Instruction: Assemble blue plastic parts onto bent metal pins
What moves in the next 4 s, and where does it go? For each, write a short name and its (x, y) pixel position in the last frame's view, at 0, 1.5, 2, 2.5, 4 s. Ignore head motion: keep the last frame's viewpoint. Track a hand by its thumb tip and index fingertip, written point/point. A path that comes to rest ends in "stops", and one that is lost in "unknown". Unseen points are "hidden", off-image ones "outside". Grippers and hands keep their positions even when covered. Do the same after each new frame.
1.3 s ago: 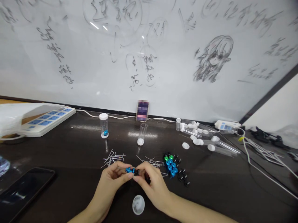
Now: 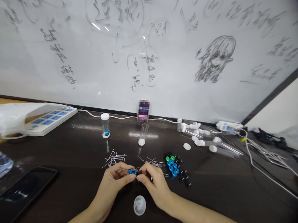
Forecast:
right hand: (137, 176)/(139, 179) (136, 177)/(139, 179) (137, 175)/(139, 179) (138, 174)/(137, 175) (140, 170)/(142, 186)

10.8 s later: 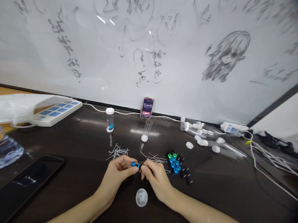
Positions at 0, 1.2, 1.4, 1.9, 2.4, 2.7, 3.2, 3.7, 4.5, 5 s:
right hand: (142, 165)/(144, 178) (141, 170)/(141, 171) (142, 170)/(141, 168) (144, 165)/(143, 180) (141, 168)/(140, 170) (141, 169)/(140, 169) (139, 169)/(141, 171) (139, 171)/(142, 172) (139, 170)/(141, 167) (139, 171)/(143, 172)

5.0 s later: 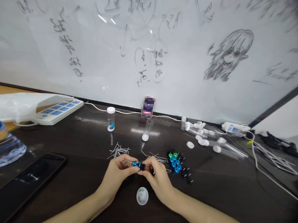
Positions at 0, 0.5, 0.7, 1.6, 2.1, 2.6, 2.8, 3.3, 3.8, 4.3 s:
left hand: (140, 168)/(137, 162) (140, 168)/(137, 163) (141, 168)/(138, 163) (139, 167)/(137, 161) (141, 169)/(138, 165) (140, 165)/(139, 162) (138, 163)/(138, 160) stops
right hand: (140, 170)/(144, 171) (139, 171)/(143, 171) (141, 167)/(143, 175) (140, 168)/(143, 172) (143, 166)/(146, 180) (143, 165)/(146, 177) (140, 167)/(143, 171) (142, 166)/(144, 171) (143, 165)/(145, 175) (141, 167)/(143, 172)

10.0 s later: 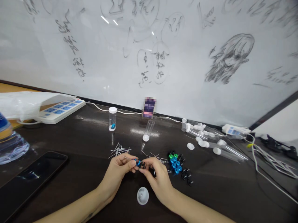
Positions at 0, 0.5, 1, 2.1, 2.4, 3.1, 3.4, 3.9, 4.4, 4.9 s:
right hand: (142, 168)/(143, 166) (141, 167)/(144, 172) (143, 166)/(145, 177) (144, 165)/(145, 173) (142, 166)/(145, 173) (141, 167)/(143, 172) (141, 167)/(142, 165) (142, 165)/(144, 175) (141, 167)/(143, 171) (141, 168)/(144, 170)

